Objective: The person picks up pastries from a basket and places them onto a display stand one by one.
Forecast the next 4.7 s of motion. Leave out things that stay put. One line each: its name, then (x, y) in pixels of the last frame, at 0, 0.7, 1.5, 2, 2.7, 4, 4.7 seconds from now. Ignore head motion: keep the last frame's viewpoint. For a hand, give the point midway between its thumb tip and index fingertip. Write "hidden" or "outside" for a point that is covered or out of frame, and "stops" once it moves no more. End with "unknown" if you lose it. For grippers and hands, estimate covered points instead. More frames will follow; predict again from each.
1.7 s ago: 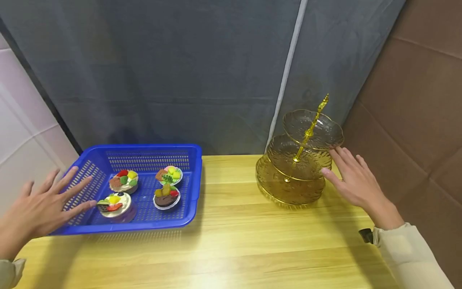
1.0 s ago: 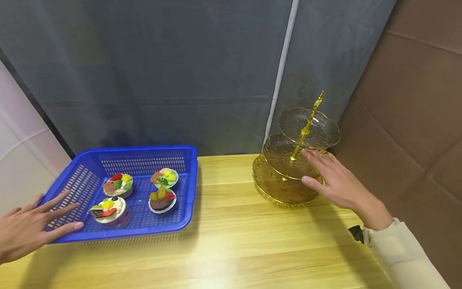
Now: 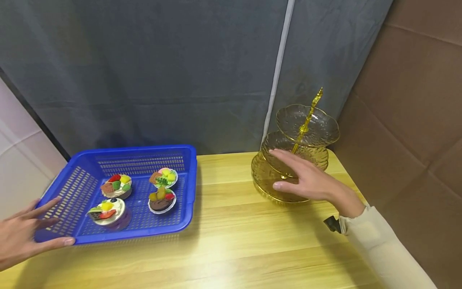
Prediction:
left hand: (58, 223) (58, 220) (57, 237) (58, 241) (57, 242) (51, 239) (50, 238)
right hand: (261, 168) (223, 175) (182, 185) (162, 191) (149, 201) (148, 203) (144, 206)

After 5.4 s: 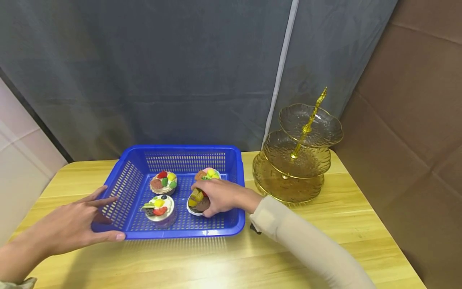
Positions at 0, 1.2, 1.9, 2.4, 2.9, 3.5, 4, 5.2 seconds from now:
chocolate cupcake with yellow and red fruit: (198, 201) (227, 183) (285, 144) (325, 127) (333, 122) stops
right hand: (189, 201) (215, 182) (274, 143) (310, 128) (320, 121) (323, 115) (323, 105) (214, 151)

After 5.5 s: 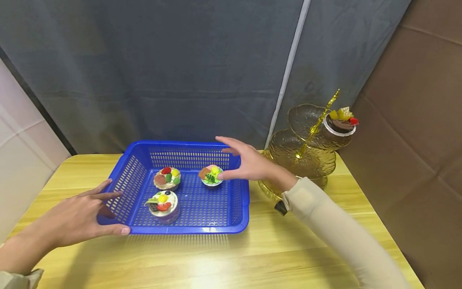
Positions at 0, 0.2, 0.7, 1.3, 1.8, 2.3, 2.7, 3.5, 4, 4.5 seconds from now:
right hand: (208, 157) (205, 161) (201, 170) (195, 170) (194, 172) (194, 175) (197, 177) (192, 177) (193, 175) (198, 172)

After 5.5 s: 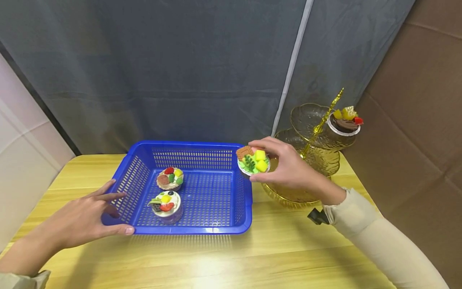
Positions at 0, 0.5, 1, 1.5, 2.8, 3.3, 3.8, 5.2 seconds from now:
cupcake with yellow cubes, green leaf and biscuit: (253, 161) (281, 140) (304, 122) (314, 119) (314, 120) (316, 120) (319, 122) (319, 122)
right hand: (239, 162) (267, 139) (292, 123) (300, 122) (298, 121) (301, 122) (308, 117) (238, 142)

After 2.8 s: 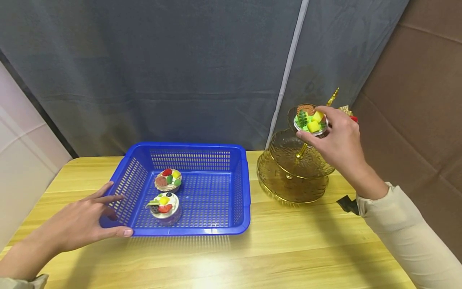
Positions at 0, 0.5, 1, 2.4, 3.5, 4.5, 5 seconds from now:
right hand: (295, 122) (298, 122) (305, 117) (235, 143) (177, 184) (159, 197) (155, 199)

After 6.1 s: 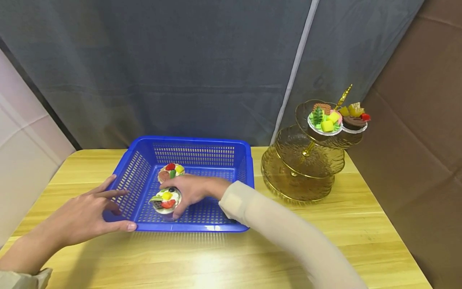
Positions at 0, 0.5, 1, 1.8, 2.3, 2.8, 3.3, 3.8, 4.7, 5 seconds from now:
pink cake with white cream and fruit: (167, 201) (167, 202) (167, 200) (166, 189) (184, 174) (222, 159) (247, 154) (267, 152) (292, 149) (297, 149)
right hand: (158, 202) (161, 204) (161, 202) (157, 191) (174, 176) (210, 160) (235, 153) (256, 151) (281, 147) (286, 150)

